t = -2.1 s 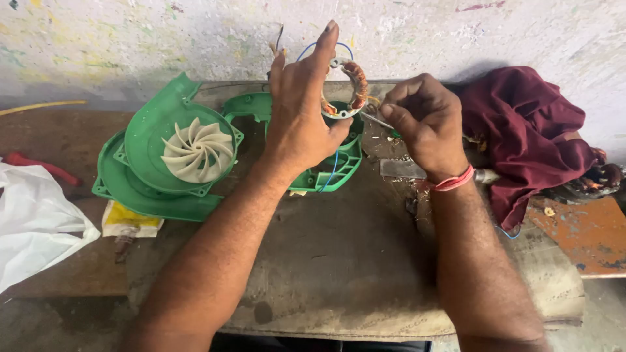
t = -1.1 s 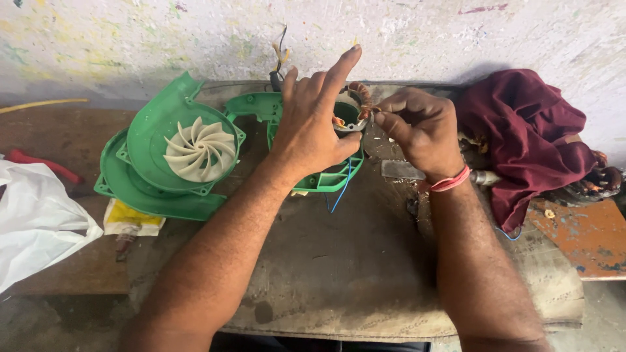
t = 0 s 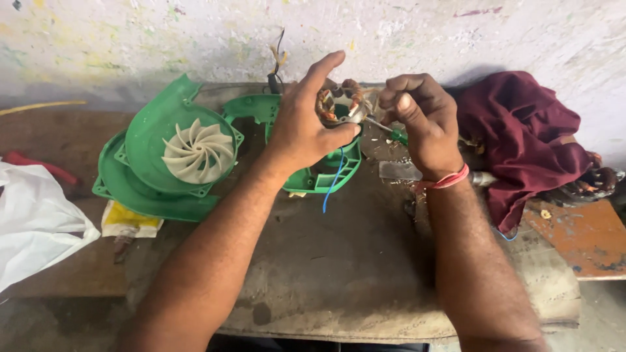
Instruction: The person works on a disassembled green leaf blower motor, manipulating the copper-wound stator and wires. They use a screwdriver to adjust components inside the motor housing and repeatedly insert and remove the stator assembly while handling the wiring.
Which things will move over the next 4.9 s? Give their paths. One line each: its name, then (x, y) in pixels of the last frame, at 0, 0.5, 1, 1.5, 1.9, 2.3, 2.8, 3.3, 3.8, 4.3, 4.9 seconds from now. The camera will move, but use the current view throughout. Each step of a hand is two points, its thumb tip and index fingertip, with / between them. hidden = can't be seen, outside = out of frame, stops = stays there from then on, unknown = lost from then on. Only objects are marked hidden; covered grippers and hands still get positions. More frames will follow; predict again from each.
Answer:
copper-wound stator with wires: (342, 105) (356, 112) (362, 118) (360, 117) (360, 119) (361, 120) (362, 119) (362, 115) (361, 119) (358, 118) (351, 108)
left hand: (355, 129)/(342, 52) (369, 141)/(358, 58) (375, 150)/(389, 81) (371, 150)/(381, 79) (369, 155)/(381, 95) (369, 151)/(381, 99) (370, 150)/(382, 102) (372, 144)/(369, 84) (365, 145)/(379, 98) (367, 145)/(378, 89) (354, 138)/(364, 69)
right hand: (400, 101)/(395, 92) (380, 118)/(388, 114) (387, 114)/(396, 115) (386, 112)/(389, 97) (384, 116)/(393, 114) (396, 111)/(390, 105) (388, 118)/(394, 101) (396, 114)/(406, 98) (391, 116)/(394, 94) (396, 111)/(390, 114) (398, 106)/(396, 89)

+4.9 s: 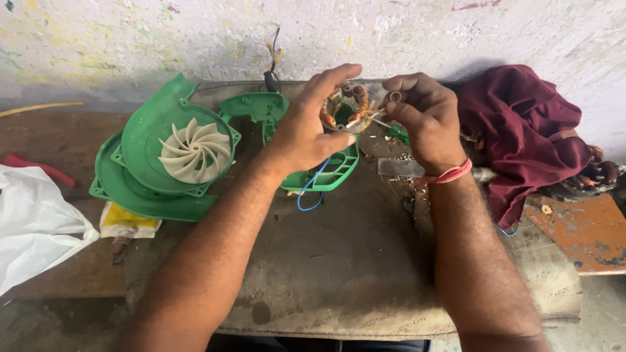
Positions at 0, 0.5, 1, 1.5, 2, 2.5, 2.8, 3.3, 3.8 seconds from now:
copper-wound stator with wires: (346, 108) (341, 104) (353, 105) (318, 69) (337, 86) (338, 96) (335, 94) (336, 94) (322, 78)
left hand: (350, 138)/(358, 67) (345, 135)/(346, 65) (357, 138)/(360, 66) (310, 90)/(306, 31) (330, 114)/(328, 48) (346, 127)/(334, 62) (343, 122)/(331, 66) (339, 118)/(332, 69) (304, 87)/(321, 48)
right hand: (393, 104)/(391, 88) (381, 105)/(380, 100) (381, 101)/(380, 93) (410, 75)/(387, 80) (379, 99)/(369, 77) (359, 126)/(357, 119) (389, 95)/(386, 80) (367, 107)/(371, 88) (386, 89)/(383, 78)

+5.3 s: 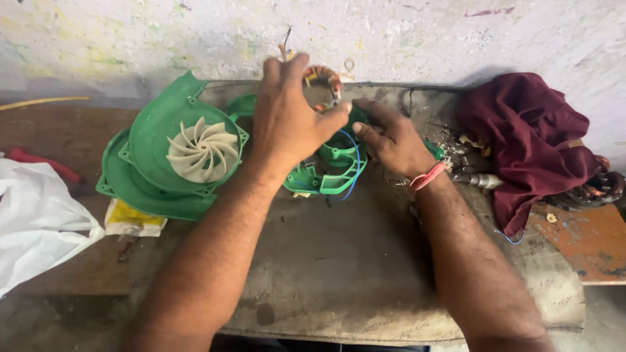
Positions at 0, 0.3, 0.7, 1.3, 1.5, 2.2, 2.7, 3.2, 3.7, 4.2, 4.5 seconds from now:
copper-wound stator with wires: (319, 89) (336, 106) (351, 114) (357, 119) (358, 118) (356, 123) (365, 122) (362, 124) (351, 139) (342, 146) (346, 143)
green motor housing with handle: (325, 156) (319, 171) (319, 171) (319, 171) (319, 171) (301, 155) (316, 165) (317, 160) (315, 166) stops
left hand: (346, 107)/(304, 55) (361, 124)/(320, 84) (360, 137)/(337, 94) (369, 143)/(351, 81) (309, 84)/(310, 70) (308, 116)/(308, 89) (310, 115)/(313, 97) (321, 111)/(319, 96) (316, 123)/(315, 113) (335, 120)/(322, 106) (339, 134)/(317, 121)
right hand: (353, 126)/(357, 100) (374, 104)/(375, 101) (354, 121)/(371, 99) (369, 112)/(385, 102) (371, 109)/(381, 105) (367, 112)/(374, 108) (375, 112)/(380, 107) (372, 114)/(379, 110) (367, 127)/(374, 124) (357, 137)/(367, 133) (362, 133)/(370, 130)

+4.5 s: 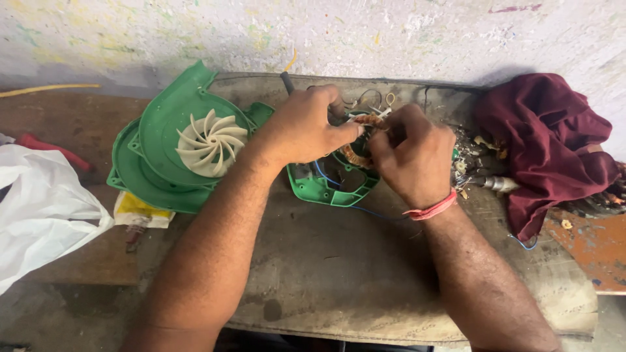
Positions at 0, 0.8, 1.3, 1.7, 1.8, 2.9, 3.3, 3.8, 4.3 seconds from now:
copper-wound stator with wires: (364, 140) (370, 136) (363, 144) (358, 146) (357, 145) (352, 151) (349, 149) (350, 148) (358, 146)
left hand: (358, 130)/(334, 116) (336, 147)/(348, 95) (329, 147)/(353, 103) (346, 140)/(333, 113) (346, 145)/(330, 122) (348, 145)/(335, 130) (349, 145)/(331, 131) (347, 143)/(330, 131) (352, 139)/(330, 131)
right hand: (381, 130)/(390, 127) (387, 126)/(397, 120) (381, 133)/(393, 133) (374, 136)/(384, 133) (374, 135)/(383, 132) (385, 129)/(389, 114) (382, 132)/(383, 123) (379, 138)/(375, 125) (389, 136)/(383, 123)

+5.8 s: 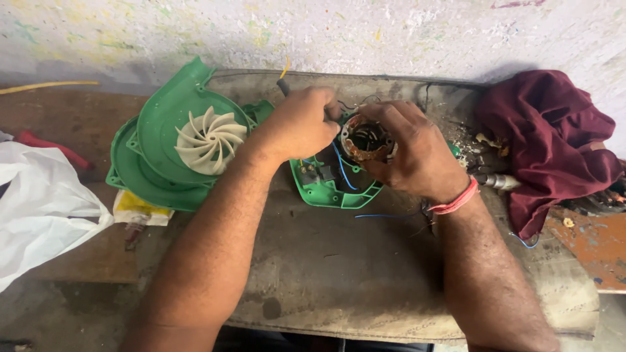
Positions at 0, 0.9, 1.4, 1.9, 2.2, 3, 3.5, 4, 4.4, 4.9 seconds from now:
copper-wound stator with wires: (369, 139) (367, 139) (372, 138) (361, 137) (360, 133) (364, 129) (364, 128) (359, 131) stops
left hand: (337, 125)/(334, 116) (322, 117)/(319, 115) (349, 133)/(366, 83) (352, 164)/(352, 100) (346, 157)/(351, 93) (345, 159)/(346, 92) (347, 159)/(346, 95) stops
right hand: (369, 165)/(363, 112) (364, 167)/(361, 118) (361, 169)/(367, 112) (363, 163)/(355, 115) (361, 162)/(359, 104) (369, 154)/(367, 101) (363, 154)/(378, 97) (363, 157)/(366, 102) (357, 159)/(351, 115) (358, 154)/(355, 109)

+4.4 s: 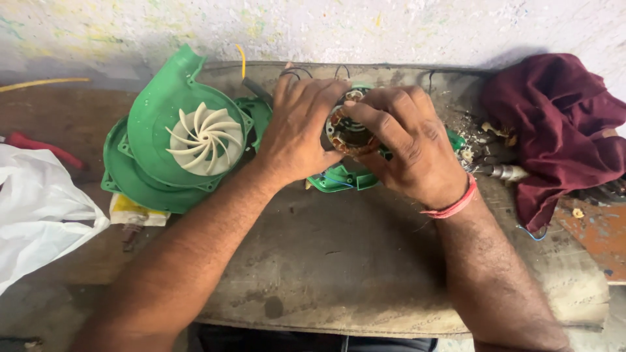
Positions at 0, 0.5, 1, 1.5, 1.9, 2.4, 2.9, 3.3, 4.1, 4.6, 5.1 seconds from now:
copper-wound stator with wires: (354, 127) (355, 126) (375, 114) (379, 111) (379, 113) (370, 114) (362, 113) (363, 114) (364, 111) (374, 94) (372, 97)
left hand: (350, 151)/(344, 81) (350, 151)/(344, 81) (351, 163)/(345, 84) (345, 146)/(341, 86) (348, 154)/(344, 83) (355, 137)/(337, 84) (352, 131)/(331, 86) (354, 130)/(333, 87) (356, 124)/(333, 87) (346, 130)/(327, 81) (344, 122)/(327, 81)
right hand: (357, 153)/(349, 107) (358, 148)/(354, 99) (374, 140)/(382, 88) (392, 127)/(393, 84) (388, 129)/(388, 89) (381, 119)/(389, 90) (370, 121)/(386, 94) (370, 122)/(387, 90) (374, 139)/(375, 97) (380, 115)/(388, 84) (382, 120)/(386, 85)

